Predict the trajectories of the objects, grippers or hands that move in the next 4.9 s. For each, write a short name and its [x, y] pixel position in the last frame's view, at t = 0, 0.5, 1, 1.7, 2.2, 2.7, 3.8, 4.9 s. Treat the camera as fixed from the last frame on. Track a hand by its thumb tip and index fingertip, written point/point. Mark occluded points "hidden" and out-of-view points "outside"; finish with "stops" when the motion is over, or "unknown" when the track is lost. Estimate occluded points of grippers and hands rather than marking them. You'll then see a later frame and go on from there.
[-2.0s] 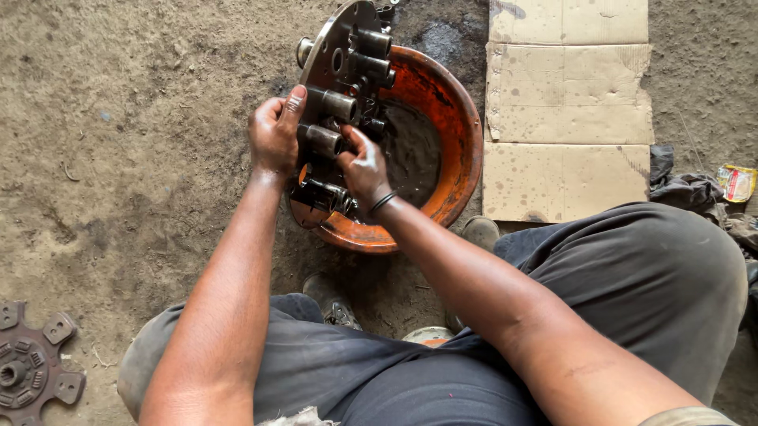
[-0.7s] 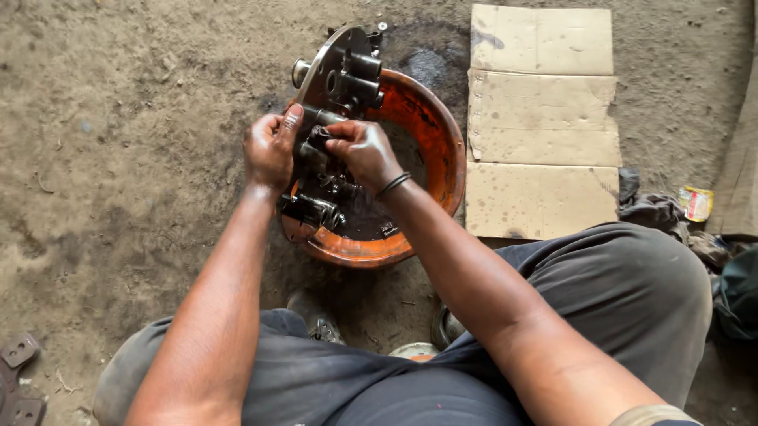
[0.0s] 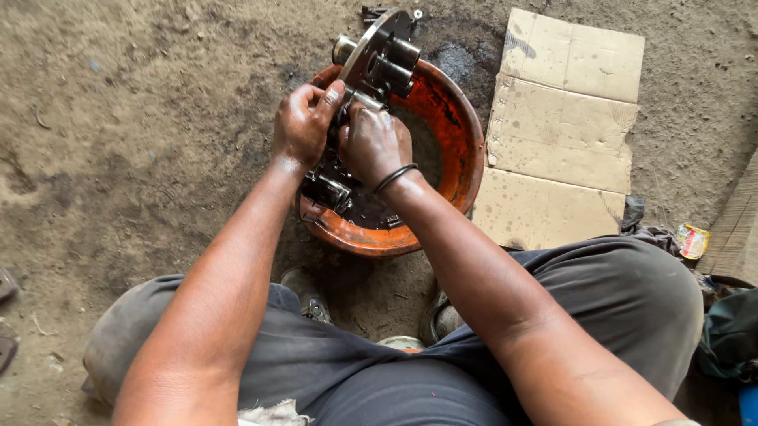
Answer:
round metal plate with cylindrical studs: [352, 109] [354, 113] [358, 104] [360, 105] [353, 106] [351, 107] [359, 128] [360, 130]
small dark oily rag: [354, 101] [359, 86] [342, 114] [360, 125] hidden hidden hidden hidden
left hand: [340, 85]/[332, 106] [334, 85]/[336, 108] [326, 75]/[325, 109] [328, 78]/[331, 106] [319, 77]/[319, 113] [325, 74]/[316, 117] [337, 94]/[341, 124] [341, 93]/[337, 134]
right hand: [347, 127]/[351, 125] [361, 102]/[356, 84] [330, 153]/[325, 143] [378, 130]/[374, 122] [374, 139]/[370, 129] [366, 132]/[353, 132] [367, 133]/[363, 125] [369, 135]/[362, 121]

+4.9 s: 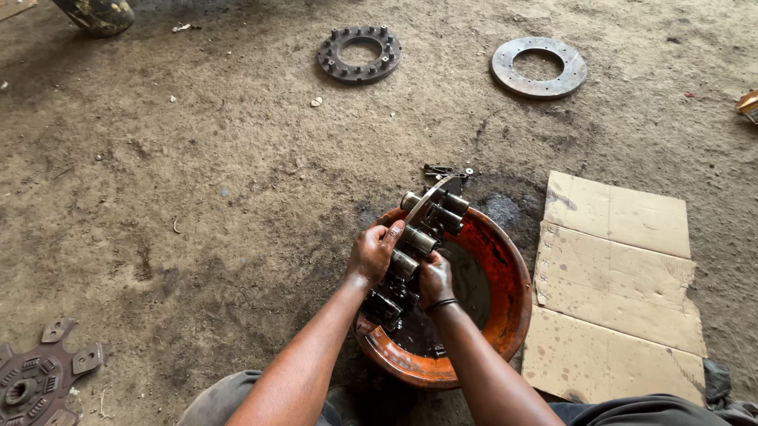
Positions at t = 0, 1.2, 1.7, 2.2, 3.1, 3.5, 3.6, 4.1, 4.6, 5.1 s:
small dark oily rag: hidden hidden hidden hidden hidden hidden hidden [470, 324] [429, 337] [430, 227]
left hand: [400, 221]/[392, 250] [395, 220]/[388, 246] [397, 221]/[387, 250] [398, 219]/[389, 250] [398, 220]/[391, 245] [399, 225]/[390, 248] [398, 226]/[388, 251] [390, 227]/[384, 245] [391, 226]/[383, 242] [392, 226]/[384, 235]
right hand: [414, 256]/[410, 244] [412, 253]/[406, 245] [412, 255]/[405, 247] [413, 253]/[408, 246] [413, 254]/[407, 246] [412, 261]/[413, 261] [419, 265]/[421, 268] [445, 341]/[447, 326] [444, 339]/[445, 336] [435, 239]/[429, 231]

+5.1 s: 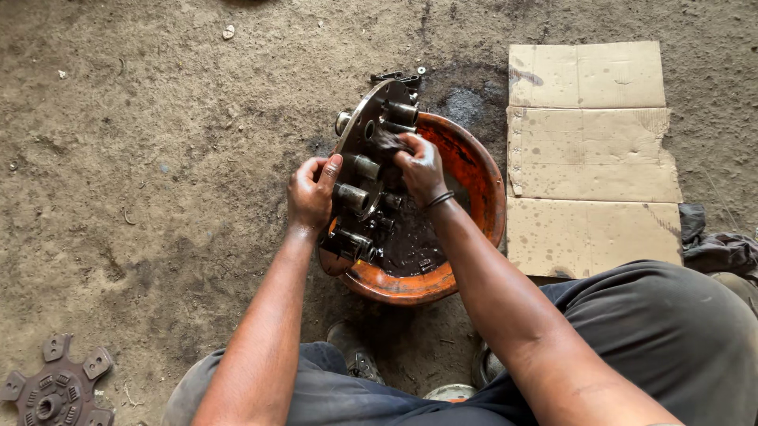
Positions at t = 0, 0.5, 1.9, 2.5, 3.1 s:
left hand: [336, 156]/[334, 167] [344, 164]/[350, 155] [354, 171]/[347, 148] [344, 169]/[340, 145] [348, 168]/[349, 148]
right hand: [395, 156]/[387, 148] [382, 155]/[375, 157] [389, 147]/[390, 138] [376, 151]/[376, 147] [380, 150]/[380, 140]

